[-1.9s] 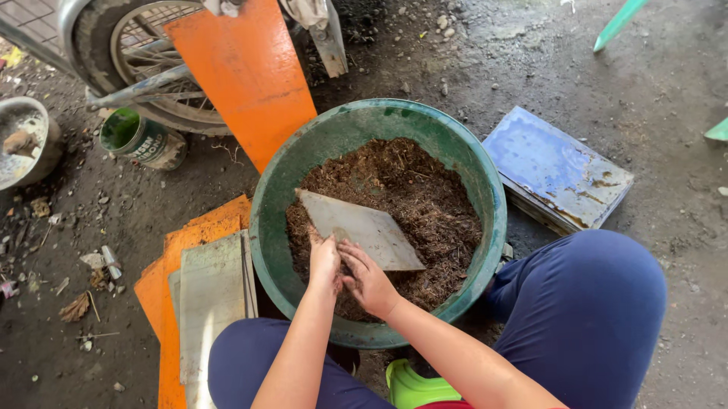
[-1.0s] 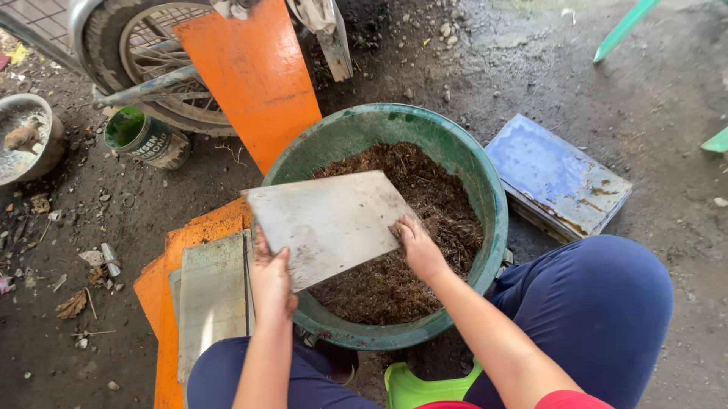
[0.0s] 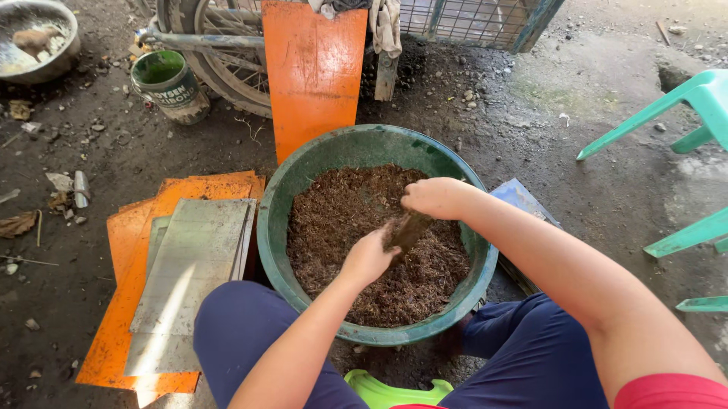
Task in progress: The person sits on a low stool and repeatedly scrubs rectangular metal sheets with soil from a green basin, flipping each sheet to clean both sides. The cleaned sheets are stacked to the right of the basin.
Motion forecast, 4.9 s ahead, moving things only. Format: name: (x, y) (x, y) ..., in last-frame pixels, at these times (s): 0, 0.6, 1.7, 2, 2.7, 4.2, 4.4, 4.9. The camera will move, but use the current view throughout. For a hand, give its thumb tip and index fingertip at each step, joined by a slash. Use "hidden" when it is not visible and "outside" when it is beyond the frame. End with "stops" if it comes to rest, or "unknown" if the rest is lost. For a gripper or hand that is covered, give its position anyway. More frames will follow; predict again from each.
rectangular metal sheet: (407, 231) (386, 227) (357, 255) (360, 255) (269, 220) (379, 285) (375, 283) (367, 282)
left hand: (399, 248)/(395, 225) (366, 217)/(367, 203) (344, 245)/(338, 248) (343, 257)/(335, 259) (242, 235)/(235, 241) (331, 266)/(324, 272) (331, 266)/(318, 262) (349, 264)/(332, 257)
right hand: (423, 210)/(415, 205) (373, 184)/(379, 175) (392, 206)/(381, 228) (388, 236)/(380, 259) (319, 309)/(323, 280) (392, 264)/(394, 254) (416, 258)/(436, 252) (380, 237)/(376, 230)

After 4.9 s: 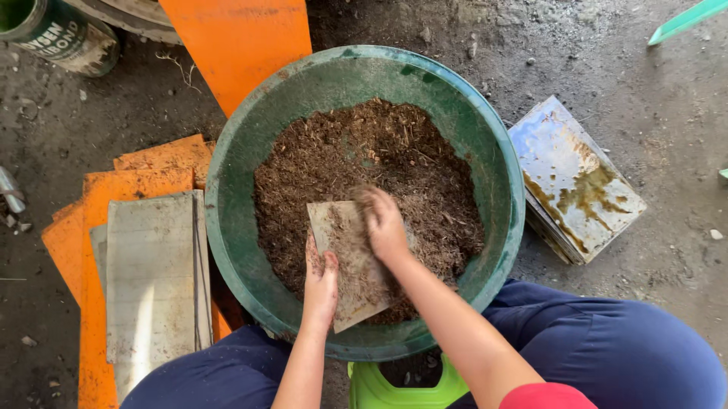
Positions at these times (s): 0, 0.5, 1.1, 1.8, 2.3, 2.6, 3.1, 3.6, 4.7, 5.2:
rectangular metal sheet: (357, 261) (369, 255) (373, 250) (369, 248) (361, 263) (342, 266) (337, 278) (351, 270) (360, 257) (358, 253)
left hand: (331, 248)/(312, 233) (325, 246)/(316, 228) (307, 229)/(318, 212) (289, 237)/(315, 217) (324, 264)/(299, 246) (304, 265)/(280, 241) (294, 283)/(272, 263) (289, 266)/(287, 255) (259, 262)/(293, 232) (260, 260)/(288, 233)
right hand: (368, 202)/(363, 191) (401, 200)/(401, 194) (376, 260)/(370, 242) (369, 281)/(361, 258) (423, 235)/(432, 216) (360, 247)/(360, 236) (392, 217)/(385, 201) (422, 238)/(421, 217) (356, 283)/(345, 265) (328, 286)/(323, 263)

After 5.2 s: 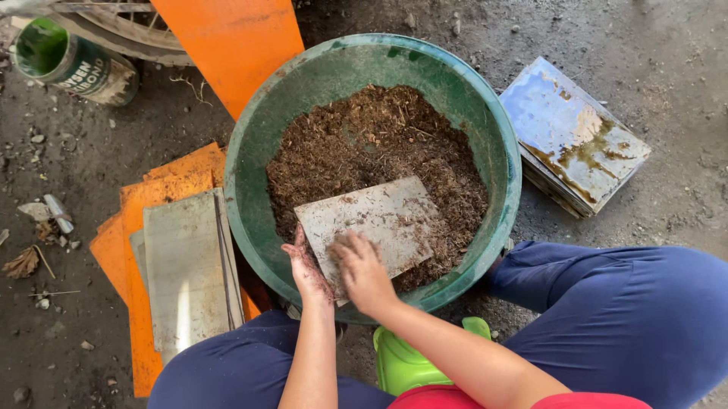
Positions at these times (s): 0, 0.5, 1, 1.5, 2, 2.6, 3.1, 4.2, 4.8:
rectangular metal sheet: (369, 233) (362, 252) (313, 226) (315, 188) (296, 172) (229, 163) (144, 283) (185, 276) (185, 276)
left hand: (278, 246)/(302, 221) (321, 254)/(309, 255) (277, 244)/(268, 237) (303, 211)/(288, 200) (278, 180)/(254, 164) (186, 192)/(146, 173) (146, 330)/(124, 337) (216, 209)/(169, 181) (210, 219)/(168, 184)
right hand: (343, 263)/(336, 243) (419, 210)/(415, 202) (433, 229)/(425, 204) (416, 254)/(417, 233) (406, 252)/(406, 234) (409, 244)/(412, 229) (417, 245)/(417, 229) (592, 212)/(599, 211) (576, 211)/(589, 217)

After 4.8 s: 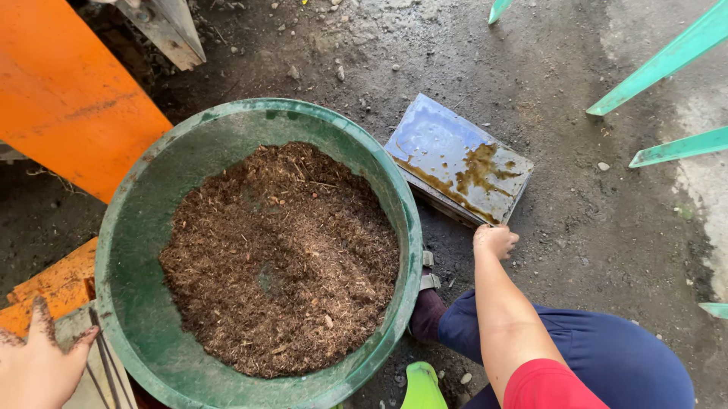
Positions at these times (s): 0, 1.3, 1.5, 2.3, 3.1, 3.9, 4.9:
rectangular metal sheet: (460, 160) (501, 101) (454, 77) (158, 289) (183, 332) (247, 312) (247, 324)
left hand: (98, 328)/(30, 303) (135, 283)/(70, 255) (131, 251)/(109, 236) (78, 324)/(78, 318) (120, 353)/(97, 349) (191, 330)/(184, 323) (222, 340)/(202, 328)
right hand: (487, 224)/(500, 226) (541, 130)/(540, 127) (531, 128)/(520, 122) (297, 229)/(315, 224) (329, 269)/(312, 262) (276, 282)/(272, 265) (274, 240)/(272, 230)

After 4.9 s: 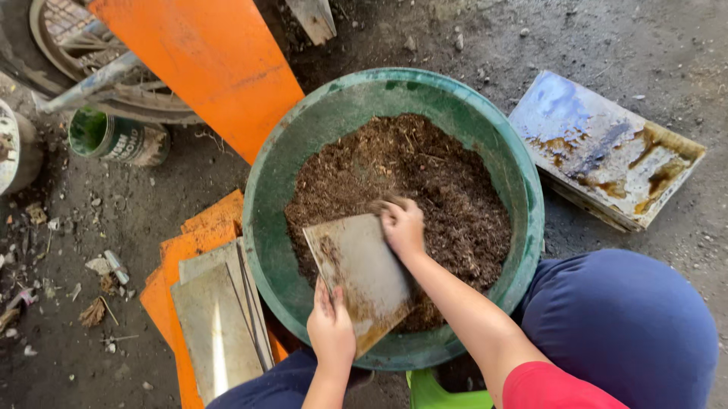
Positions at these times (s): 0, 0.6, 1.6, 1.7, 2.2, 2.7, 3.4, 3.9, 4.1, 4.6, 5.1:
rectangular metal sheet: (361, 278) (361, 253) (354, 248) (356, 247) (359, 256) (335, 255) (384, 275) (381, 282) (390, 275) (400, 241) (388, 269)
left hand: (337, 288)/(321, 276) (294, 260)/(314, 253) (271, 261)/(291, 248) (274, 259)/(305, 238) (320, 255)/(317, 250) (296, 284)/(300, 277) (364, 321)/(363, 315) (370, 322)/(367, 315) (378, 324)/(374, 317) (383, 273)/(367, 262) (361, 284)/(345, 271)
right hand: (384, 208)/(382, 198) (340, 281)/(333, 269) (374, 275)/(371, 266) (351, 276)/(347, 264) (414, 262)/(422, 255) (349, 260)/(354, 247) (450, 205)/(456, 203) (384, 201)/(384, 200) (434, 193)/(436, 189) (416, 239)/(418, 223) (407, 205)/(425, 188)

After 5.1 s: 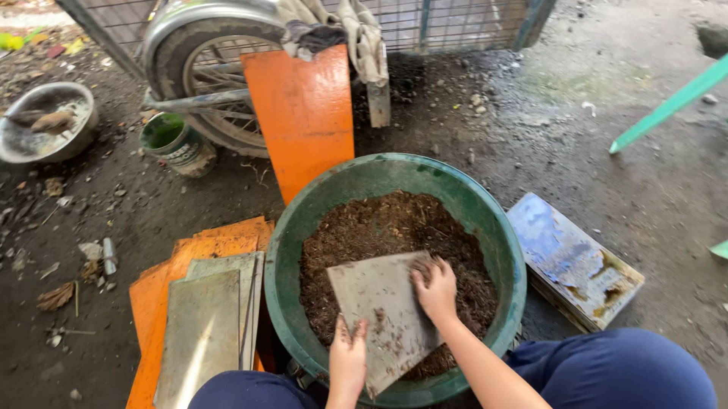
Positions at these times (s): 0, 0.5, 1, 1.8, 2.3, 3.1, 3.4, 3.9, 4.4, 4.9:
rectangular metal sheet: (387, 317) (393, 316) (394, 315) (377, 316) (373, 334) (393, 335) (389, 348) (393, 334) (417, 269) (415, 283)
left hand: (361, 322)/(346, 311) (361, 307)/(349, 307) (356, 311)/(346, 293) (341, 315)/(336, 304) (342, 339)/(332, 325) (359, 346)/(346, 329) (360, 366)/(350, 351) (357, 365)/(340, 343) (370, 312)/(369, 323) (371, 278)/(370, 274)
right hand: (413, 269)/(429, 260) (379, 302)/(386, 283) (364, 292)/(365, 274) (407, 308)/(416, 298) (395, 288)/(385, 273) (348, 277)/(347, 276) (411, 270)/(410, 278) (457, 246)/(454, 255) (431, 175)/(444, 193) (340, 274)/(359, 270)

